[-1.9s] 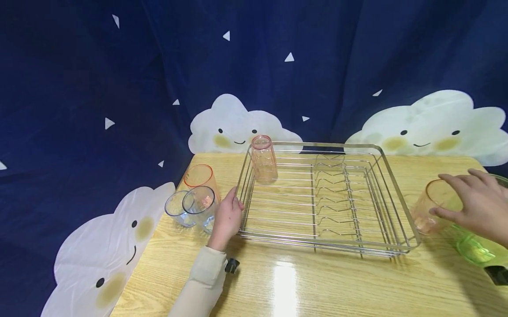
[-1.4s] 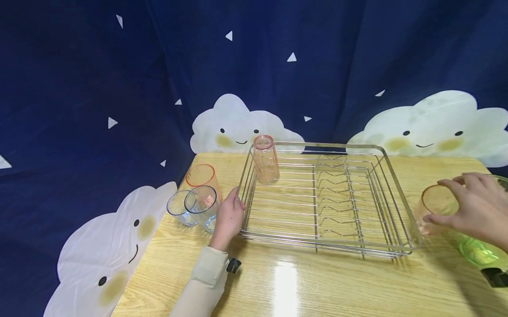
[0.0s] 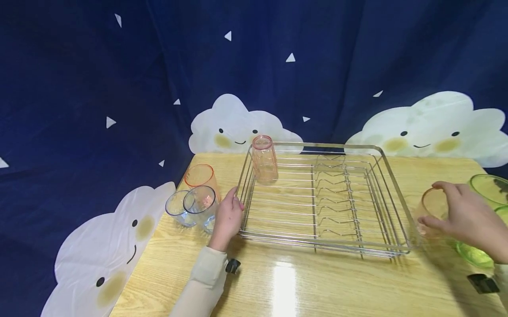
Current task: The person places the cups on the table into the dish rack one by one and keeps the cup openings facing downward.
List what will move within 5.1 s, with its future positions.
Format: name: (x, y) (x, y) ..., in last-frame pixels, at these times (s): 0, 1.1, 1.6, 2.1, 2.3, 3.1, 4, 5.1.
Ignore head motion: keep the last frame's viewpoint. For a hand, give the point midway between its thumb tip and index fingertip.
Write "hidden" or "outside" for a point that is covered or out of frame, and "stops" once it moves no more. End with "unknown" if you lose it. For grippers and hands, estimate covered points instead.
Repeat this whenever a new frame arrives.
pink translucent cup: (433, 211) (451, 189) (457, 184) (447, 183) (434, 189) (394, 201) (375, 206) (348, 215)
left hand: (239, 190) (238, 190) (239, 190) (238, 190) (238, 190) (238, 191) (239, 188) (290, 207)
right hand: (431, 203) (461, 177) (466, 172) (454, 173) (440, 180) (402, 200) (385, 201) (360, 210)

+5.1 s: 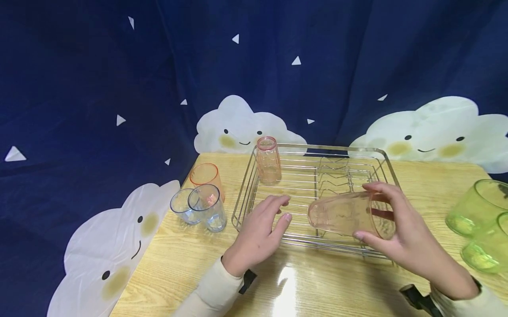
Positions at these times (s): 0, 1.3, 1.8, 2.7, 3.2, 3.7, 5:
pink translucent cup: (351, 215) (329, 223) (329, 222) (311, 214) (302, 208) (299, 209) (294, 204)
left hand: (293, 206) (304, 220) (302, 217) (292, 212) (284, 207) (282, 208) (280, 202)
right hand: (363, 210) (351, 221) (350, 221) (386, 194) (403, 197) (403, 197) (408, 203)

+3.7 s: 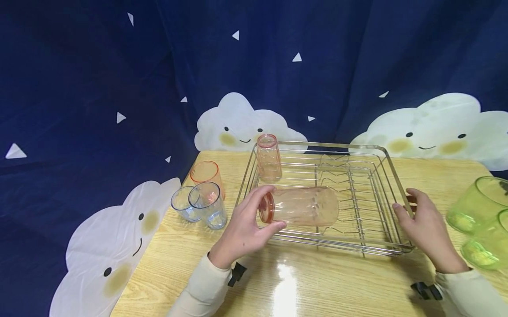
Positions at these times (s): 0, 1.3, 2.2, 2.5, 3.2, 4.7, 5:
pink translucent cup: (299, 206) (295, 201) (288, 169) (294, 158) (296, 156) (295, 163) (296, 161)
left hand: (283, 205) (280, 200) (280, 163) (284, 151) (295, 142) (300, 149) (302, 145)

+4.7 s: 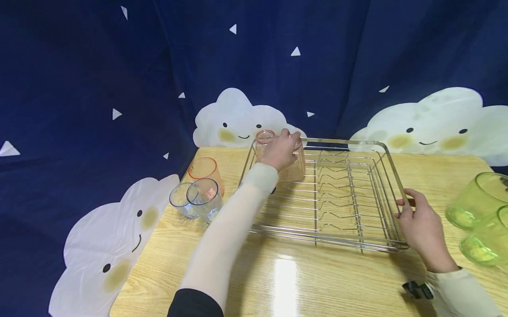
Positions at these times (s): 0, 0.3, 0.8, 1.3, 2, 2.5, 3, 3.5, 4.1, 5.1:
left hand: (299, 146) (301, 141) (302, 140) (301, 139) (304, 131) (295, 130) (280, 139) (260, 162) (256, 181) (244, 184)

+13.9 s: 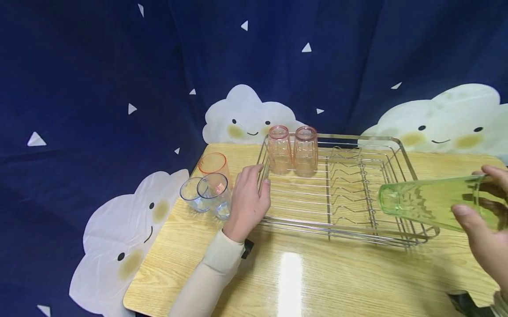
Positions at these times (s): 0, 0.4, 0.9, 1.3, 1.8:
green translucent cup: (434, 203) (414, 206) (381, 213) (363, 214) (358, 212)
left hand: (268, 172) (298, 188) (316, 193) (321, 190) (323, 190)
right hand: (469, 186) (445, 184) (409, 200) (391, 212) (388, 206)

